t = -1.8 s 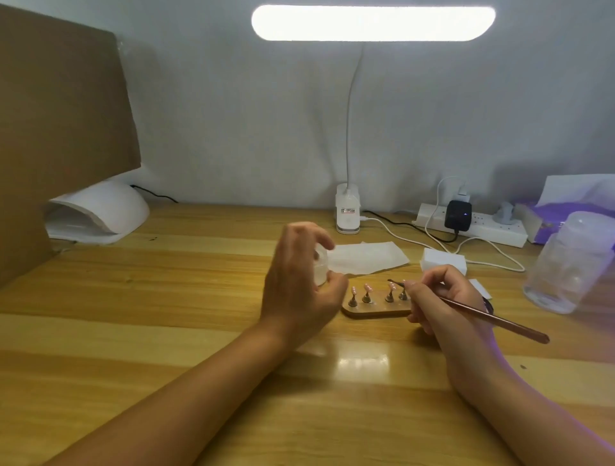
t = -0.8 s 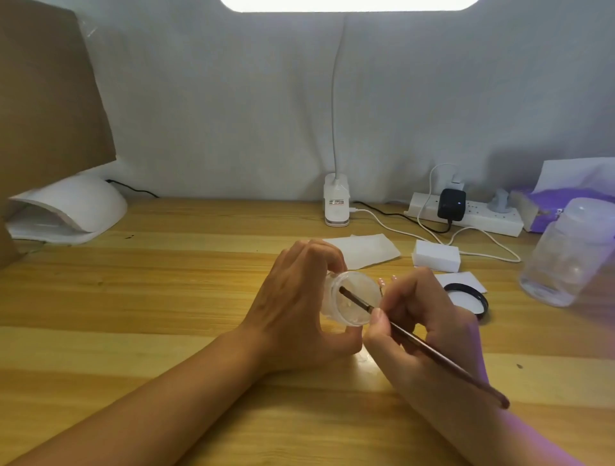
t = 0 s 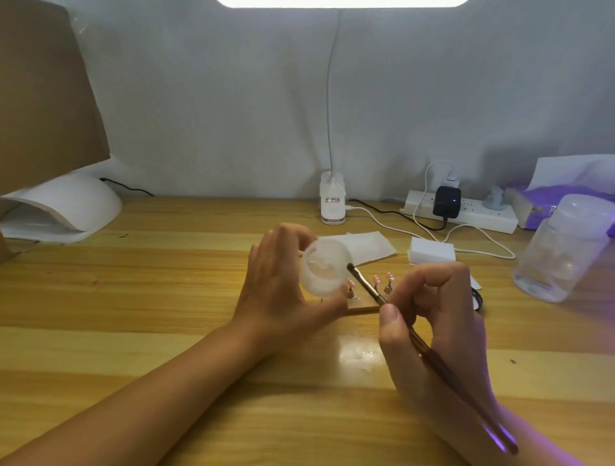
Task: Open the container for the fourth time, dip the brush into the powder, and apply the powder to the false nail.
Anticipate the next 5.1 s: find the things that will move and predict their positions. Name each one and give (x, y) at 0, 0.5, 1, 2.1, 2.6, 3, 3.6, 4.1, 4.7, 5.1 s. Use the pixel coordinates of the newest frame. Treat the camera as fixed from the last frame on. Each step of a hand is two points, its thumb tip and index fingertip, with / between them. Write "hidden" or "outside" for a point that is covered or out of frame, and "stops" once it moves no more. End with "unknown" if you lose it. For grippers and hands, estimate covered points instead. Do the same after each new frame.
small translucent powder jar: (325, 266) (285, 252) stops
rose-gold nail brush: (430, 356) (469, 300) (457, 299) (466, 303) (457, 305) (460, 301) (464, 303) (448, 302) (456, 302) (458, 303)
left hand: (347, 289)/(313, 245) (299, 260)/(274, 236) (361, 302)/(343, 264) (357, 309)/(349, 286) stops
right hand: (384, 311)/(404, 292) (408, 270)/(415, 274) (398, 272)/(405, 278) (402, 274)/(407, 282) (393, 279)/(403, 285) (399, 275)/(406, 283) (398, 276)/(404, 286) (391, 275)/(396, 283) (396, 275)/(403, 283) (396, 278)/(401, 284)

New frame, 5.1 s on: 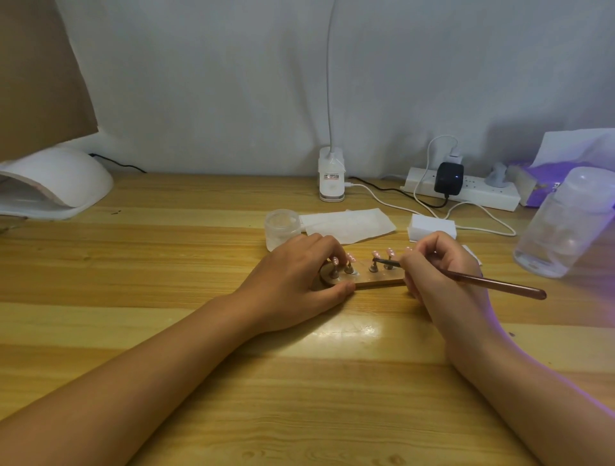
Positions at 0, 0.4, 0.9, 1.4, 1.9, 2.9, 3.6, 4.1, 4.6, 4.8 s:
wooden nail display base: (369, 277) (369, 277) (356, 279) stops
pink false nail on metal peg: (374, 263) (374, 263) (374, 263) (352, 261) (351, 260) (356, 258) (354, 258) (356, 259) (355, 258) (351, 259)
left hand: (357, 284)/(347, 262) (356, 284)/(347, 262) (337, 285)/(332, 259) (349, 269)/(347, 254) (355, 260)/(351, 253) stops
right hand: (396, 252)/(402, 259) (397, 251)/(405, 260) (395, 253)/(406, 259) (402, 253)/(409, 260) (398, 247)/(404, 258) (370, 258)/(380, 255) (387, 244)/(391, 258) (379, 248)/(387, 259) (379, 248)/(387, 258) (388, 248)/(393, 258)

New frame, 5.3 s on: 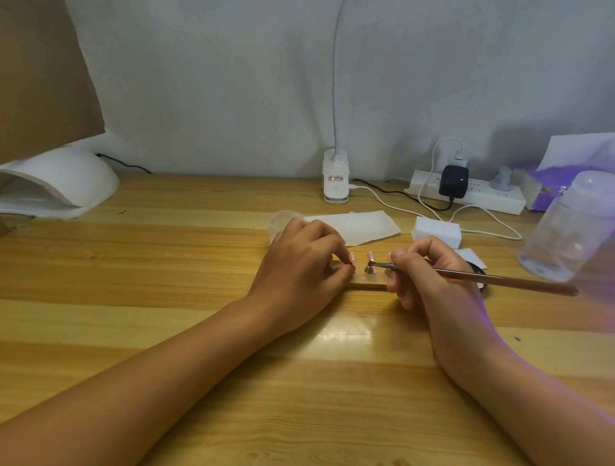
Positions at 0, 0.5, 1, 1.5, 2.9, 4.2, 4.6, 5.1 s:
small translucent powder jar: (283, 224) (283, 224) (283, 224) (290, 230) (354, 263) (303, 232) (294, 224) (294, 224)
rose-gold nail brush: (473, 277) (462, 284) (455, 294) (458, 293) (423, 280) (435, 279) (431, 278) (426, 281)
pink false nail on metal peg: (351, 262) (366, 260) stops
left hand: (354, 263)/(350, 256) (353, 283)/(341, 251) (354, 260)/(346, 228) (311, 238)/(280, 209) (367, 282)/(349, 234) (317, 239)/(306, 204) (353, 265)/(347, 233) (344, 262)/(343, 259)
right hand: (391, 249)/(395, 261) (384, 251)/(385, 258) (374, 256)/(380, 258) (376, 257)/(378, 261) (368, 273)/(376, 268) (384, 262)/(381, 248) (378, 261)/(377, 252) (376, 263)/(374, 254)

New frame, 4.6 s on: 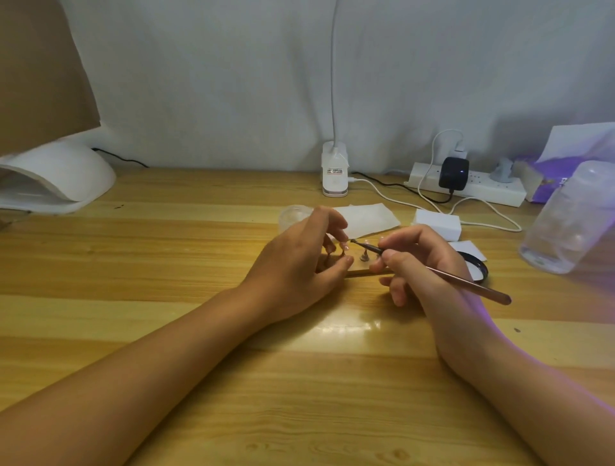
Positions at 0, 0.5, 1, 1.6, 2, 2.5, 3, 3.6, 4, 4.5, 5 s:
left hand: (353, 258)/(346, 226) (344, 255)/(342, 252) stops
right hand: (378, 253)/(377, 244) (376, 255)/(373, 246) (369, 263)/(370, 253) (372, 263)/(372, 260) (384, 244)/(381, 251) (379, 244)/(378, 252) (381, 252)/(378, 253) (377, 247)/(376, 256) (370, 258)/(368, 264) (380, 247)/(381, 253) (380, 245)/(381, 252)

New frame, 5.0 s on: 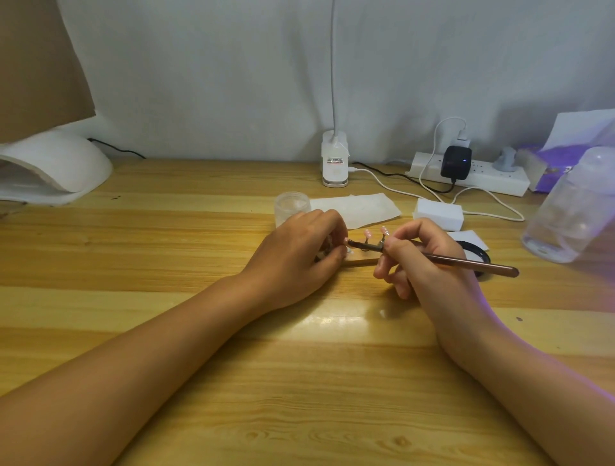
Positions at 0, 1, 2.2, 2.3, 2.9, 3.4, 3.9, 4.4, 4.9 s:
rose-gold nail brush: (432, 258) (441, 257) (440, 261) (447, 259) (447, 261) (445, 265) (448, 268) (460, 263) (459, 264)
pink false nail on metal peg: (345, 243) (347, 244) (348, 243) (348, 241) (335, 250) stops
left hand: (347, 247)/(344, 241) (348, 249)/(344, 244) (346, 246)/(343, 242) (344, 245)/(343, 240) (360, 259)/(353, 223) (345, 266)/(352, 236) (348, 266)/(356, 243) stops
right hand: (381, 234)/(382, 241) (392, 238)/(387, 241) (389, 240)/(386, 239) (395, 237)/(391, 235) (394, 225)/(397, 227) (385, 234)/(393, 239) (384, 239)/(390, 246) (398, 230)/(404, 236) (396, 231)/(402, 241)

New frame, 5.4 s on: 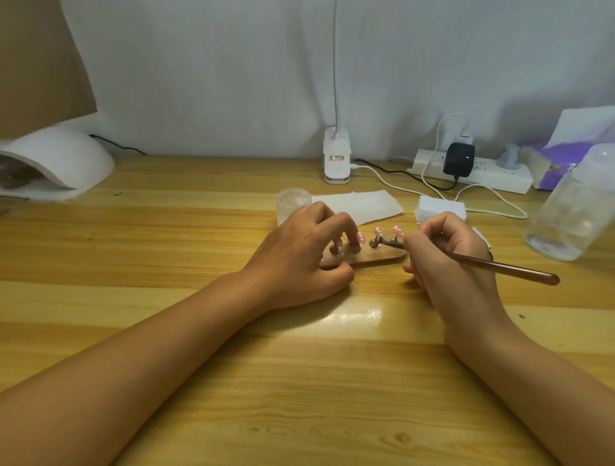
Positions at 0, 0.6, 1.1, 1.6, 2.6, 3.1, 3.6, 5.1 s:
rose-gold nail brush: (467, 260) (460, 258) (465, 261) (453, 260) (462, 256) (418, 255) (420, 257) (430, 257)
pink false nail on metal peg: (376, 239) (376, 239) (376, 239) (376, 239) (376, 239) (383, 242) (385, 245) (362, 270)
left hand: (349, 260)/(359, 240) (350, 259)/(360, 241) (350, 261)/(360, 241) (349, 261)/(360, 241) (354, 260)/(359, 241) (352, 263)/(353, 231) (357, 265)/(355, 230) (323, 215)/(288, 180)
right hand: (398, 230)/(407, 241) (399, 227)/(405, 235) (396, 230)/(401, 241) (398, 222)/(402, 229) (421, 202)/(393, 219) (387, 248)/(391, 212) (391, 248)/(394, 213) (401, 216)/(408, 198)

